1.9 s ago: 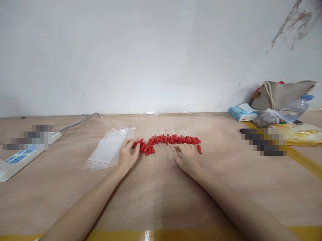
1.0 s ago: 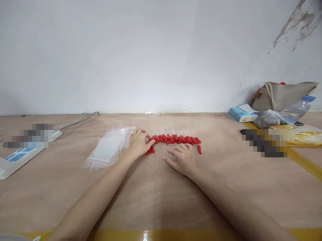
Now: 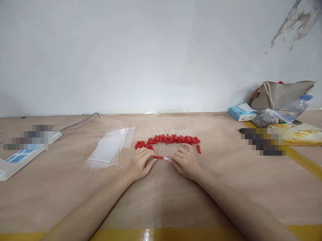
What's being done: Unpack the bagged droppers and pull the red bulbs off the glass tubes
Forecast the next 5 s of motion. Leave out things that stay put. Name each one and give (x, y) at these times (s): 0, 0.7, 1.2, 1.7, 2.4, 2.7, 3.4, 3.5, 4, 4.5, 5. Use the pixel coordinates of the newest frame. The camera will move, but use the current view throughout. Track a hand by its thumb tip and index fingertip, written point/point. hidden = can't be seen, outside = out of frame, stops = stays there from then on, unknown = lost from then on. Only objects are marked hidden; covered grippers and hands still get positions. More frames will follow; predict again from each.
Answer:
red rubber bulb: (158, 157) (155, 166) (141, 143) (139, 145) hidden hidden hidden hidden hidden hidden hidden
clear glass tube: (168, 159) (163, 165) (170, 147) hidden hidden hidden hidden hidden hidden hidden hidden
red rubber bulb: hidden hidden hidden hidden (156, 136) (155, 142) (161, 164) (162, 164) (161, 163) (131, 138) (134, 144)
clear glass tube: hidden hidden hidden hidden hidden (163, 134) (167, 164) (168, 164) (166, 163) (173, 146) (168, 151)
left hand: (156, 159)/(157, 157) (153, 163)/(153, 166) (142, 145)/(143, 143) (146, 143)/(145, 142) (159, 138)/(158, 137) (154, 144)/(155, 142) (161, 167)/(163, 163) (161, 167)/(163, 164) (159, 164)/(161, 166) (129, 140)/(130, 136) (134, 142)/(136, 142)
right hand: (170, 160)/(168, 157) (175, 167)/(167, 167) (174, 150)/(170, 149) (164, 158)/(169, 154) (173, 151)/(172, 149) (175, 151)/(177, 138) (170, 165)/(167, 163) (170, 165)/(168, 164) (174, 164)/(167, 162) (177, 148)/(173, 146) (172, 154)/(169, 154)

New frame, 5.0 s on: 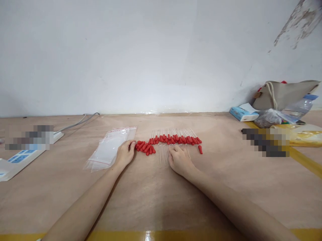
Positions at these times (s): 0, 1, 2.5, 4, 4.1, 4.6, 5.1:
red rubber bulb: hidden (184, 139) (181, 164) (191, 151) stops
red rubber bulb: hidden hidden hidden (194, 141) (194, 141) (194, 141) (175, 161)
clear glass tube: hidden hidden hidden hidden hidden (181, 135) (167, 161)
left hand: (134, 143)/(136, 142) (138, 144)/(139, 139) (159, 161)/(161, 161) (160, 159)/(162, 155) (159, 160)/(161, 156) (159, 159)/(162, 148) (161, 160)/(164, 158)
right hand: (173, 154)/(170, 154) (181, 136)/(181, 137) (183, 164)/(182, 165) (191, 141)/(192, 140) (190, 140)/(191, 140) (193, 141)/(190, 140) (177, 163)/(174, 160)

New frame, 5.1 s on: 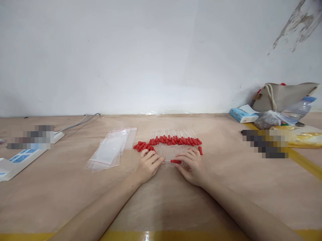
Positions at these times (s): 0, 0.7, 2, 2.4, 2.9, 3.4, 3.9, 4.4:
red rubber bulb: (176, 161) (176, 168) (197, 152) hidden hidden hidden hidden hidden
clear glass tube: (167, 161) (169, 168) (160, 151) hidden hidden hidden hidden hidden
red rubber bulb: hidden hidden hidden hidden (188, 141) (186, 139) (175, 163) (174, 166)
clear glass tube: hidden hidden hidden hidden hidden (177, 133) (167, 163) (168, 166)
left hand: (162, 161)/(165, 159) (164, 166)/(166, 165) (159, 156)/(162, 154) (164, 164)/(165, 153) (161, 164)/(164, 154) (157, 158)/(159, 146) (164, 164)/(166, 162) (163, 165)/(166, 164)
right hand: (177, 164)/(175, 161) (178, 168)/(179, 170) (193, 152)/(194, 153) (193, 152)/(195, 155) (184, 141)/(187, 144) (187, 141)/(185, 138) (178, 165)/(174, 160) (177, 167)/(178, 167)

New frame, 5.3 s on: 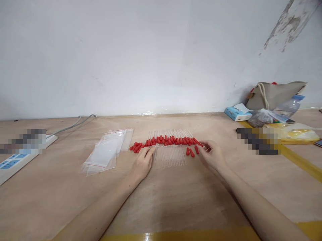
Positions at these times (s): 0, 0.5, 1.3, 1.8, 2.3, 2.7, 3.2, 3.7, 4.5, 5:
red rubber bulb: (201, 144) (195, 149) hidden hidden hidden hidden hidden hidden hidden hidden
clear glass tube: (154, 147) (156, 157) hidden hidden hidden hidden hidden hidden hidden hidden
red rubber bulb: hidden hidden (184, 141) (183, 140) (177, 159) (174, 161) (172, 165) (187, 154) (194, 147) (194, 150)
clear glass tube: hidden hidden hidden hidden (166, 158) (166, 161) (165, 165) (150, 159) (156, 154) hidden
left hand: (150, 154)/(157, 147) (159, 162)/(160, 157) (156, 165)/(162, 156) (157, 165)/(162, 157) (159, 163)/(163, 151) (161, 163)/(163, 159) (162, 165)/(163, 164) (150, 159)/(152, 157) (155, 158)/(158, 154) (158, 162)/(159, 156)
right hand: (199, 147)/(198, 142) (194, 151)/(194, 152) (181, 145)/(181, 142) (181, 139)/(179, 139) (183, 159)/(179, 157) (174, 165)/(171, 158) (173, 165)/(173, 164) (188, 156)/(185, 154) (193, 149)/(195, 149) (195, 147)/(196, 148)

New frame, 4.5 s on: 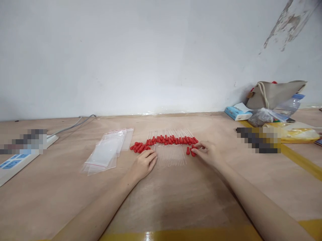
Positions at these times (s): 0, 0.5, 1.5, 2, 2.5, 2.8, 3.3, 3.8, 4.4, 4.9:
red rubber bulb: hidden hidden (189, 139) (188, 131) (173, 159) (171, 158) (170, 163) (170, 165) (200, 143) (197, 148)
clear glass tube: hidden hidden hidden (181, 125) (164, 160) (164, 159) (164, 163) (164, 165) (156, 146) (156, 154)
left hand: (155, 158)/(159, 154) (158, 162)/(159, 155) (157, 161)/(158, 158) (156, 161)/(159, 151) (159, 160)/(161, 158) (159, 160)/(161, 158) (161, 163)/(163, 162) (162, 164)/(163, 163) (149, 155)/(155, 145) (154, 161)/(159, 159)
right hand: (194, 149)/(195, 149) (195, 146)/(196, 148) (183, 141)/(187, 141) (190, 134)/(190, 134) (179, 160)/(177, 158) (172, 159)/(170, 157) (172, 163)/(173, 162) (173, 166)/(174, 167) (203, 145)/(200, 140) (199, 147)/(200, 148)

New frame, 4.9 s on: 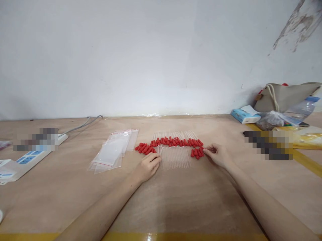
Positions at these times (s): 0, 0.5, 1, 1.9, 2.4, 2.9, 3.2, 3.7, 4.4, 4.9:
red rubber bulb: hidden hidden (199, 141) (176, 153) (172, 161) (171, 165) (173, 167) (205, 140) (204, 148) (204, 150)
clear glass tube: hidden hidden hidden (166, 152) (166, 161) (166, 165) (167, 166) (159, 147) (164, 154) hidden
left hand: (159, 162)/(163, 160) (164, 169)/(168, 157) (164, 168)/(168, 158) (159, 158)/(164, 148) (163, 162)/(166, 158) (163, 164)/(164, 163) (164, 165)/(165, 165) (154, 155)/(159, 145) (164, 158)/(168, 156) (171, 165)/(169, 156)
right hand: (204, 150)/(205, 150) (206, 147)/(206, 148) (197, 140)/(198, 139) (180, 155)/(176, 151) (173, 164)/(172, 161) (174, 165)/(174, 166) (176, 167)/(173, 168) (205, 143)/(202, 140) (204, 148)/(206, 148) (206, 144)/(207, 147)

